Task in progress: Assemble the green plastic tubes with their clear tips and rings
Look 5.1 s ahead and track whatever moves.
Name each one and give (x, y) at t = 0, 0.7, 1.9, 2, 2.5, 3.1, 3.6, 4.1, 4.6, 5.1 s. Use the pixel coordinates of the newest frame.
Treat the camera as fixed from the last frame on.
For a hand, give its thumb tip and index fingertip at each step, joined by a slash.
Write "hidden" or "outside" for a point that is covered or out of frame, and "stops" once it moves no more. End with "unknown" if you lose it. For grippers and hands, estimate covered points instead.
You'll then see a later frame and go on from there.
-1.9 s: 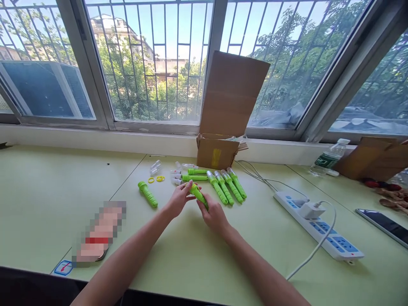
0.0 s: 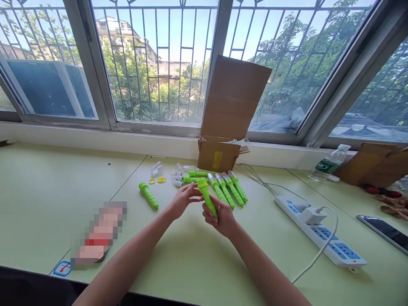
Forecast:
small white plastic tip: hidden hidden (178, 178) (178, 177) (184, 182) (188, 186) (192, 187) (196, 183) stops
clear plastic cap: (156, 173) (156, 173) (156, 173) (156, 173) (156, 173) (156, 173) (156, 173) (156, 172) (156, 171) (165, 169)
yellow plastic ring: (201, 180) (202, 181) (202, 182) (202, 182) (196, 189) (194, 189) (195, 191) (200, 188) stops
left hand: (194, 186)/(201, 188) (181, 192)/(180, 181) (180, 188)/(184, 177) (182, 186)/(185, 175) (185, 182)/(180, 177) (193, 186)/(187, 182) (188, 180)/(186, 179) (165, 178)/(163, 174) (159, 177)/(160, 174) (169, 170)/(170, 168)
right hand: (211, 196)/(204, 202) (208, 198)/(204, 200) (208, 198)/(204, 201) (208, 199)/(204, 200) (206, 205)/(207, 199) stops

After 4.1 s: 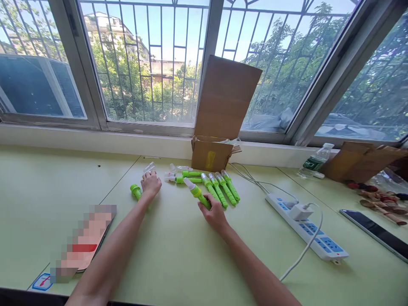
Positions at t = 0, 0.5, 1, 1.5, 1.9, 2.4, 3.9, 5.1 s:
small white plastic tip: (189, 184) (188, 184) (188, 184) (188, 185) (187, 188) (184, 193) stops
clear plastic cap: (148, 173) (149, 172) (158, 170) (167, 175) (173, 181) (180, 191) stops
left hand: (158, 179)/(156, 175) (152, 178)/(153, 175) (162, 171)/(163, 169) (164, 171)/(167, 171) (167, 176)/(171, 176) (183, 186)/(182, 189) (182, 186)/(180, 184) (180, 182)/(178, 187)

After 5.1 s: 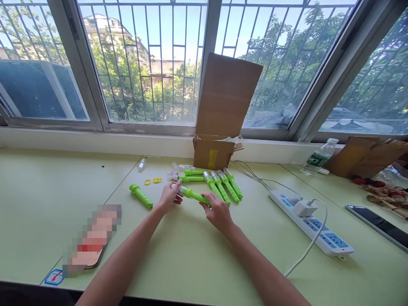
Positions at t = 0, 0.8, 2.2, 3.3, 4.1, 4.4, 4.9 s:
green plastic tube: (199, 198) (196, 201) (194, 204) (199, 200) (200, 214) (199, 215) (197, 202)
small white plastic tip: (184, 191) (183, 192) (185, 191) (186, 194) (186, 200) (186, 199) (184, 189)
left hand: (183, 181)/(181, 186) (184, 180)/(181, 183) (191, 186)/(186, 183) (190, 185)/(186, 186) (191, 192)/(186, 190) (192, 192)/(189, 190) (181, 182)/(181, 183)
right hand: (202, 203)/(200, 197) (200, 207)/(199, 200) (193, 212)/(198, 216) (204, 205)/(204, 206) (195, 227)/(204, 223) (194, 228)/(203, 226) (200, 212)/(196, 197)

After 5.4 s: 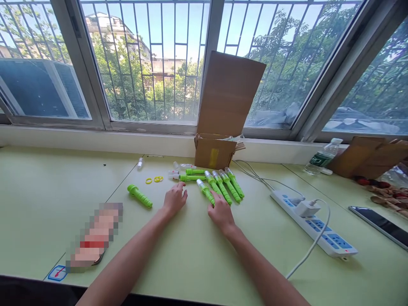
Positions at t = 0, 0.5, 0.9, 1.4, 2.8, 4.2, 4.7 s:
green plastic tube: (192, 178) (192, 178) (192, 178) (192, 178) (192, 175) (195, 184) (199, 189)
small white plastic tip: (200, 184) (206, 180) (206, 178) stops
clear plastic cap: (199, 182) (205, 179) (206, 177) stops
left hand: (185, 192)/(185, 187) (185, 194)/(186, 190) (186, 195)/(187, 190) (186, 196)/(187, 191) (181, 179)/(178, 172) (190, 175)/(188, 170) (197, 180)/(193, 181)
right hand: (213, 205)/(211, 191) (216, 203)/(212, 193) (213, 206)/(212, 191) (212, 201)/(212, 192) (200, 210)/(199, 211) (200, 202)/(203, 191) (203, 200)/(203, 193)

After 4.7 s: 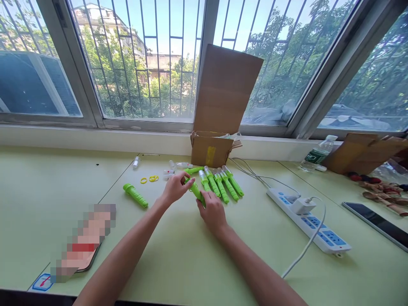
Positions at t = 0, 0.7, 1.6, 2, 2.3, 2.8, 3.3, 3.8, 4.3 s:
green plastic tube: (194, 189) (195, 188) (198, 191) (199, 191) (197, 193) (196, 195) (197, 195) (197, 194) (198, 198)
small white plastic tip: (202, 175) (198, 176) (196, 177) stops
clear plastic cap: (201, 173) (197, 174) (195, 175) stops
yellow plastic ring: (143, 180) hidden hidden (179, 185) (184, 188) (184, 187) (186, 188) (186, 186) (188, 190)
left hand: (193, 179)/(189, 180) (147, 182)/(150, 181) (182, 192)/(188, 184) (180, 190)/(183, 182) (183, 191)/(186, 183) (184, 188)/(185, 181) (189, 190)/(188, 186) (190, 192)/(189, 185) (192, 194)/(189, 189)

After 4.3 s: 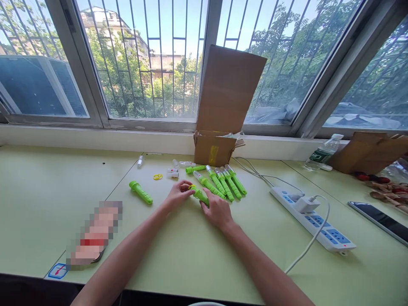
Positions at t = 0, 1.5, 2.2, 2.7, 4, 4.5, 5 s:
yellow plastic ring: (192, 188) (197, 189) (199, 187) (198, 187) (201, 188) (197, 186) (196, 186)
left hand: (196, 192)/(193, 187) (199, 195)/(196, 192) (198, 194)/(197, 191) (197, 193)/(196, 192) (198, 194)/(199, 196) (194, 193)/(195, 192) (192, 191)/(193, 190)

